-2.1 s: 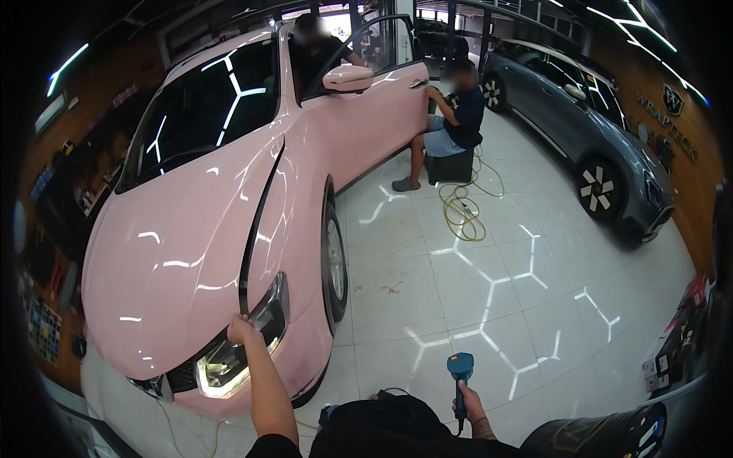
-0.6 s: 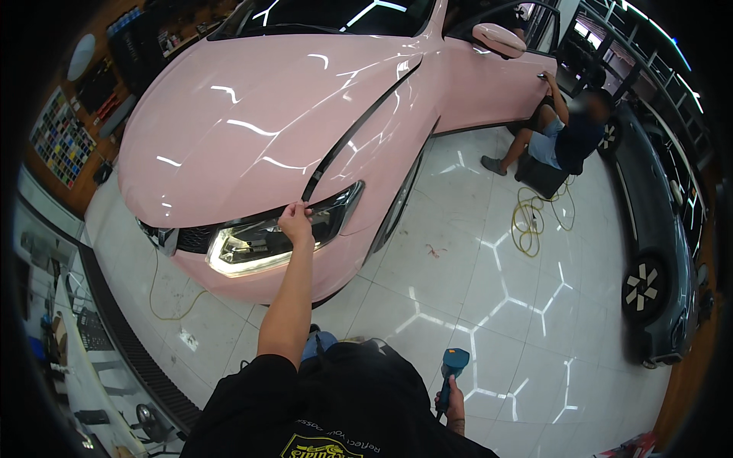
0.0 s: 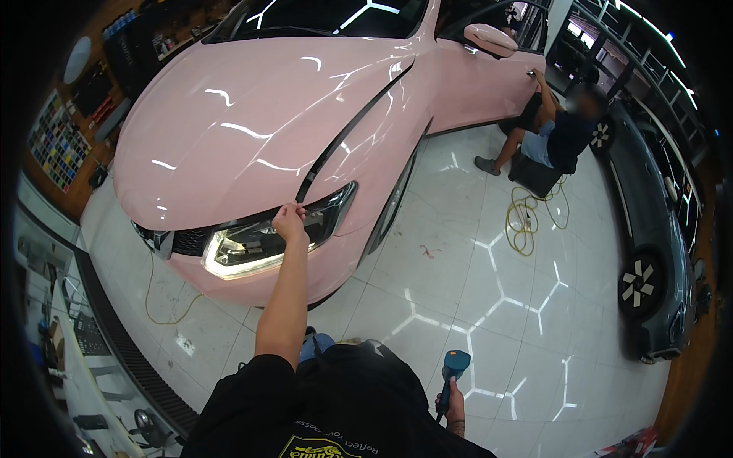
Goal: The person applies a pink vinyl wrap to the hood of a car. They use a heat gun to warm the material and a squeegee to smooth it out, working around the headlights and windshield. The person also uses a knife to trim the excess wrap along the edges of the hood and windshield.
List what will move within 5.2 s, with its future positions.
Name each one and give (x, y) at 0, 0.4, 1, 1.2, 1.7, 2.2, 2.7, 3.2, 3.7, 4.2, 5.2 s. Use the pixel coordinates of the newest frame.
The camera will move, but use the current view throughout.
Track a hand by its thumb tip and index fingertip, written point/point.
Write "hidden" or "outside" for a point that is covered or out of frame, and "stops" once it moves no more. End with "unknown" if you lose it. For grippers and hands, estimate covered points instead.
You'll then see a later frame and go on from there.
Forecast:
teal heat gun: (455, 365) (452, 368) (452, 366) (452, 368) (452, 364) (446, 371) (445, 363) (441, 366) (436, 367) (440, 369) (445, 371)
left hand: (292, 202)/(297, 203) (293, 202)/(296, 204) (292, 202)/(293, 201) (292, 203)/(293, 203) (290, 202)/(292, 202) (287, 202)/(290, 205) (287, 204)/(288, 204) (283, 205)/(283, 204) (279, 204)/(278, 205) (281, 205)/(281, 205) (283, 205)/(285, 206)
right hand: (455, 379)/(447, 388) (453, 381)/(444, 391) (452, 379)/(443, 389) (450, 381)/(441, 391) (451, 378)/(441, 387) (444, 383)/(434, 393) (444, 376)/(435, 385) (439, 378)/(430, 388) (434, 379)/(424, 388) (437, 382)/(427, 391) (442, 383)/(432, 393)

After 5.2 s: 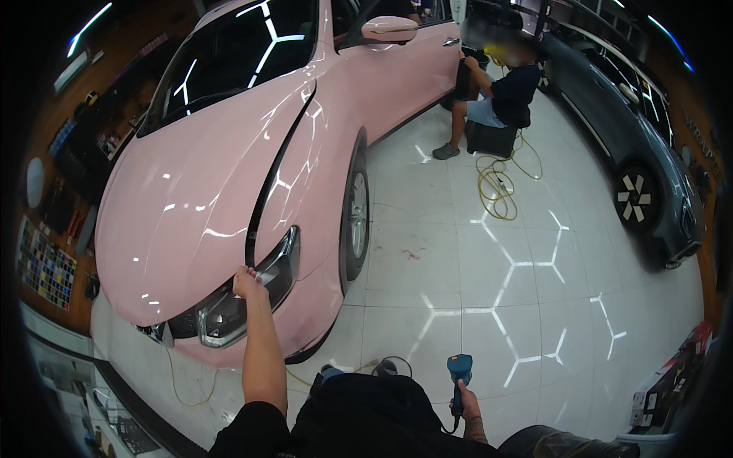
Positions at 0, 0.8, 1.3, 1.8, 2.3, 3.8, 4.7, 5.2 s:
teal heat gun: (460, 369) (459, 372) (461, 370) (459, 364) (459, 372) (305, 432) outside outside
thin pink vinyl strip: hidden hidden hidden (228, 272) (212, 285) (178, 352) (175, 344) (140, 353)
left hand: (243, 266)/(245, 266) (245, 262)/(249, 264) (246, 263)/(251, 265) (249, 265)/(251, 265) (230, 291)/(228, 295) (186, 384)/(187, 381) (149, 394)/(149, 394) (151, 366)/(153, 358)
right hand: (461, 381)/(456, 393) (462, 384)/(457, 396) (465, 382)/(461, 395) (465, 378)/(462, 388) (463, 384)/(460, 396) (301, 447)/(302, 454) outside outside

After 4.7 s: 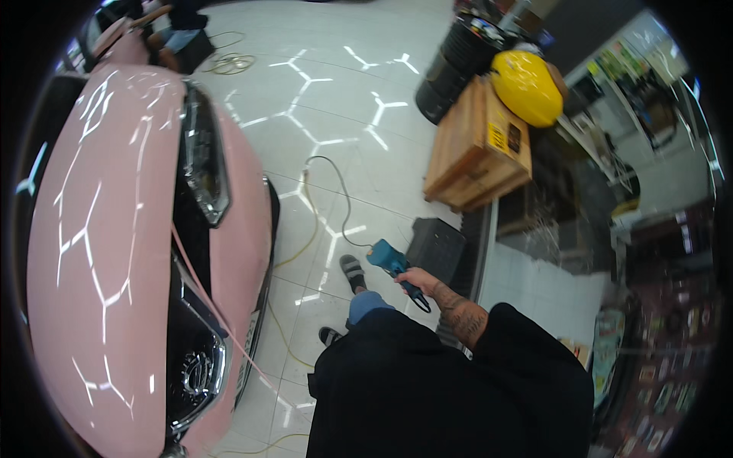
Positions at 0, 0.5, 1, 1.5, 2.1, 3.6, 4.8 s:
teal heat gun: (388, 259) (404, 281) (401, 231) (391, 256) (373, 344) (327, 428) (414, 397)
thin pink vinyl strip: (223, 322) (202, 289) (202, 289) (179, 280) (209, 383) outside (183, 362)
left hand: (328, 440)/(328, 443) (253, 371)/(241, 363) (170, 243)/(173, 240) (196, 289)/(207, 287) (230, 396)/(240, 398) outside (175, 329)/(181, 325)
right hand: (395, 279)/(400, 282) (414, 296)/(418, 297) (415, 248)/(417, 250) (404, 275)/(407, 277) (383, 365)/(387, 363) (335, 443)/(341, 440) (416, 411)/(417, 415)

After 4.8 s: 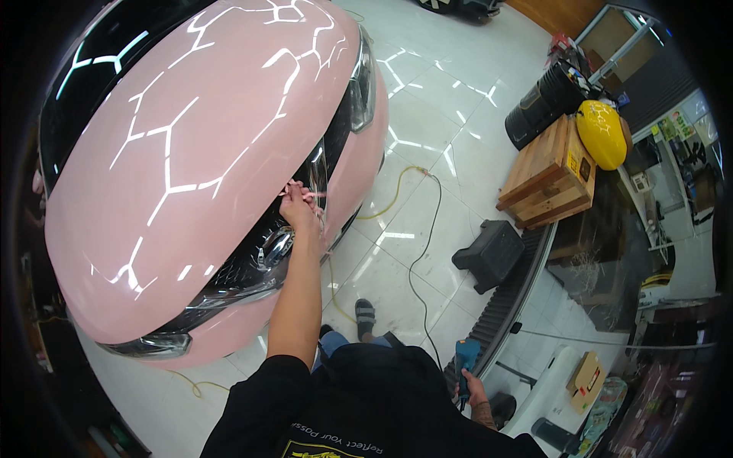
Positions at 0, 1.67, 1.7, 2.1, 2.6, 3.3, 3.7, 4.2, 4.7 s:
teal heat gun: (466, 355) (392, 354) (388, 357) (345, 379) (310, 419) (258, 439) (228, 431) outside (270, 451)
thin pink vinyl strip: (305, 196) (265, 297) (263, 300) (238, 332) (209, 367) outside (183, 451) (166, 438) (174, 428)
left hand: (290, 183)/(297, 183) (207, 360)/(212, 360) (205, 366)/(210, 365) (188, 404)/(190, 407) (170, 445)/(173, 448) outside outside (131, 450)/(135, 452) (140, 416)/(143, 411)
right hand: (464, 370)/(462, 377) (402, 373)/(405, 384) (398, 376)/(401, 387) (353, 399)/(362, 400) (317, 435)/(327, 436) (263, 450)/(270, 452) (235, 445)/(243, 446) outside outside

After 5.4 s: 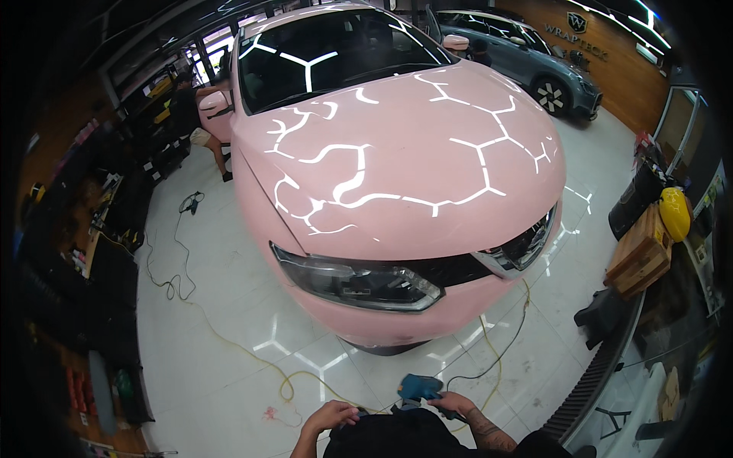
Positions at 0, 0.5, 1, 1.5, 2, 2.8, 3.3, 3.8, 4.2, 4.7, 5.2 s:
teal heat gun: (419, 389) (278, 402) (244, 435) hidden hidden (264, 408) (244, 415) (236, 407) (231, 400) (224, 391) (213, 394)
left hand: (356, 411)/(357, 413) (294, 411)/(310, 410) (251, 434)/(254, 430) (251, 406)/(255, 404) (272, 420)/(272, 421) (247, 409)/(250, 407) (239, 414)/(242, 414) (223, 396)/(228, 396) (222, 374)/(228, 377) (214, 388)/(218, 384) (213, 380)/(216, 380)
right hand: (427, 403)/(434, 406) (306, 427)/(308, 410) (330, 403)/(335, 384) (495, 295)/(490, 298) (489, 247)/(484, 249) (484, 257)/(481, 263) (432, 314)/(432, 315) (393, 346)/(400, 354) (463, 294)/(464, 290) (468, 256)/(465, 254) (463, 258)/(461, 266)

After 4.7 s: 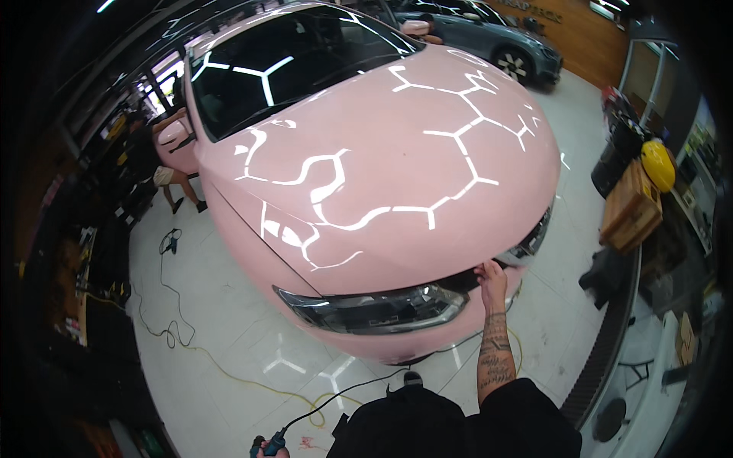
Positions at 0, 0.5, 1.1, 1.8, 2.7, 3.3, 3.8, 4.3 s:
teal heat gun: (265, 448) (257, 456) (244, 442) (233, 429) outside (238, 454) (223, 435) (230, 445)
thin pink vinyl strip: hidden (485, 266) (454, 283) (351, 338) (274, 373) (363, 312) (389, 297) (375, 280)
left hand: (254, 447)/(256, 443) (252, 443)/(255, 441) (235, 415)/(241, 419) (222, 427)/(225, 423) outside (237, 450)/(238, 457) (213, 432)/(215, 430) (217, 443)/(219, 440)
right hand: (487, 262)/(483, 260) (483, 266)/(482, 273) (437, 306)/(437, 309) (286, 401)/(293, 399) outside (386, 405)/(388, 394) (436, 394)/(445, 384) (333, 296)/(330, 300)

